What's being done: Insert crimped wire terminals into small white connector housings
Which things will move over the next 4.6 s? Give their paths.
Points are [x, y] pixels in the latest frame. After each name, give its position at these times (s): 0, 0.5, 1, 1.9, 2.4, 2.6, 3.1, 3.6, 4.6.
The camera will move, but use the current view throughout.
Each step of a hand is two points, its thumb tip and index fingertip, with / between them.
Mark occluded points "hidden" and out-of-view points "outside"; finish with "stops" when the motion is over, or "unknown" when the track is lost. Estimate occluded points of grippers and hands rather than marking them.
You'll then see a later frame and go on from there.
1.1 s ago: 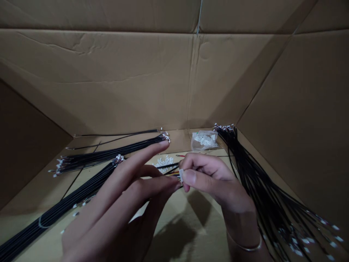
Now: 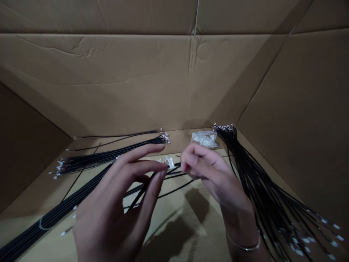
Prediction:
black cable with white connector fitted: [159, 169] [161, 167] [162, 166] [169, 165] [170, 168] [170, 168] [170, 169] [171, 169] [177, 173]
left hand: [157, 173]/[166, 173] [153, 169]/[163, 169] [153, 170]/[166, 175] [162, 170]/[173, 171] [162, 176]/[172, 181] [161, 174]/[171, 180] [180, 188]/[171, 190] [157, 171]/[170, 173] [159, 177]/[175, 179]
right hand: [181, 153]/[182, 170] [168, 172]/[171, 178] [166, 164]/[168, 168] [174, 158]/[178, 168] [173, 164]/[179, 168] [173, 162]/[178, 168] [173, 166]/[178, 170] [170, 172]/[180, 172] [178, 176]/[188, 177]

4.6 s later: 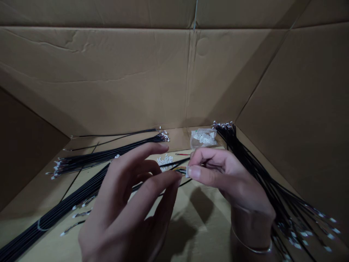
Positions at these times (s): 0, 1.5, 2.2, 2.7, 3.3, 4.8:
black cable with white connector fitted: [179, 171] [175, 167] [175, 169] [165, 163] [168, 163] [170, 169]
left hand: [160, 176]/[176, 178] [157, 171]/[172, 173] [157, 175]/[174, 176] [151, 166]/[163, 170] [156, 168]/[171, 171] [155, 179]/[168, 181]
right hand: [180, 175]/[190, 176] [177, 165]/[186, 184] [177, 165]/[184, 182] [174, 156]/[169, 165] [175, 161]/[181, 182] [175, 166]/[185, 191]

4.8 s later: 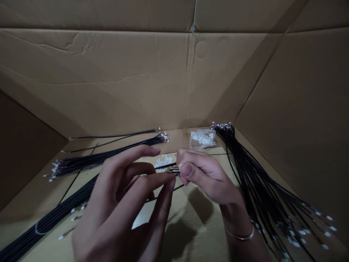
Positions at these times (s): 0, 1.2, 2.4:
black cable with white connector fitted: [171, 170] [141, 173] hidden
left hand: [156, 180]/[169, 181] [162, 158]/[157, 145] [183, 161]/[181, 155]

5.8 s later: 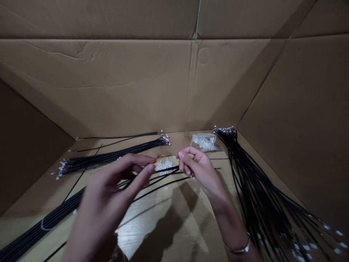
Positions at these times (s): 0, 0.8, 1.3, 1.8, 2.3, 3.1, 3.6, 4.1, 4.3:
black cable with crimped colored wires: [150, 164] [169, 162] [164, 159] [166, 156] [165, 157] [166, 158] [169, 159] [166, 158] [165, 157]
left hand: [155, 167]/[152, 169] [169, 166]/[171, 169] [168, 163]/[170, 165] [169, 156]/[167, 155] [170, 156]/[168, 152] [171, 159]/[166, 152] [173, 159]/[169, 150] [170, 156]/[166, 160] [168, 157]/[174, 157]
right hand: [176, 151]/[176, 159] [175, 156]/[175, 160] [173, 149]/[172, 158] [174, 150]/[176, 163] [175, 153]/[176, 160] [184, 157]/[179, 150] [176, 153]/[179, 160] [174, 151]/[176, 162] [174, 155]/[173, 162]

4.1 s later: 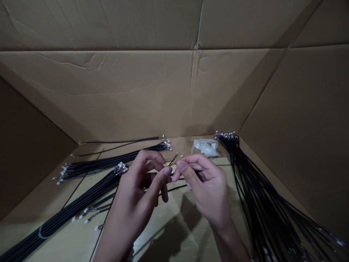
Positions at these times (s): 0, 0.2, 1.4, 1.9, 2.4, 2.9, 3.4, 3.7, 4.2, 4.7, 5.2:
black cable with crimped colored wires: [168, 167] [167, 165] [167, 166] [168, 165] [165, 171] [163, 171] [163, 172] [163, 172] stops
left hand: [172, 165]/[168, 168] [170, 165]/[176, 165] [178, 167]/[177, 166] [174, 161]/[174, 165] [176, 169]/[180, 172] [176, 170]/[179, 175] [175, 171]/[180, 175] [175, 167]/[179, 171] [173, 168]/[177, 176] [174, 171]/[178, 177] [174, 171]/[177, 178]
right hand: [176, 159]/[178, 171] [176, 163]/[175, 170] [176, 158]/[177, 164] [182, 164]/[182, 161] [190, 155]/[191, 165] [191, 161]/[188, 161] [186, 166]/[186, 167] [184, 168]/[185, 169] [182, 167]/[185, 170] [180, 168]/[183, 171] [179, 168]/[180, 169]

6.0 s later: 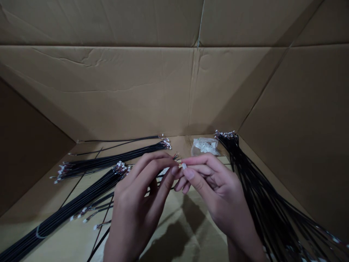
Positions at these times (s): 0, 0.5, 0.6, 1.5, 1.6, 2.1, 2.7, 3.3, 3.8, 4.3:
small white connector housing: [184, 167] [182, 167] [182, 167] [181, 168] [181, 168] [178, 168] [183, 165] [181, 167] [180, 150] [179, 156]
left hand: [172, 171]/[179, 171] [174, 169]/[180, 174] [174, 169]/[179, 175] [170, 170]/[177, 177] [170, 169]/[176, 175] [169, 167]/[175, 173] [172, 163]/[176, 169] [177, 167]/[174, 173] [172, 168]/[183, 168] [174, 169]/[179, 177]
right hand: [180, 167]/[181, 170] [178, 168]/[181, 169] [177, 168]/[181, 169] [178, 168]/[181, 170] [179, 169]/[182, 171] [175, 169]/[182, 172] [180, 168]/[186, 169] [181, 159]/[184, 167] [182, 168]/[178, 167] [177, 173]/[176, 174]

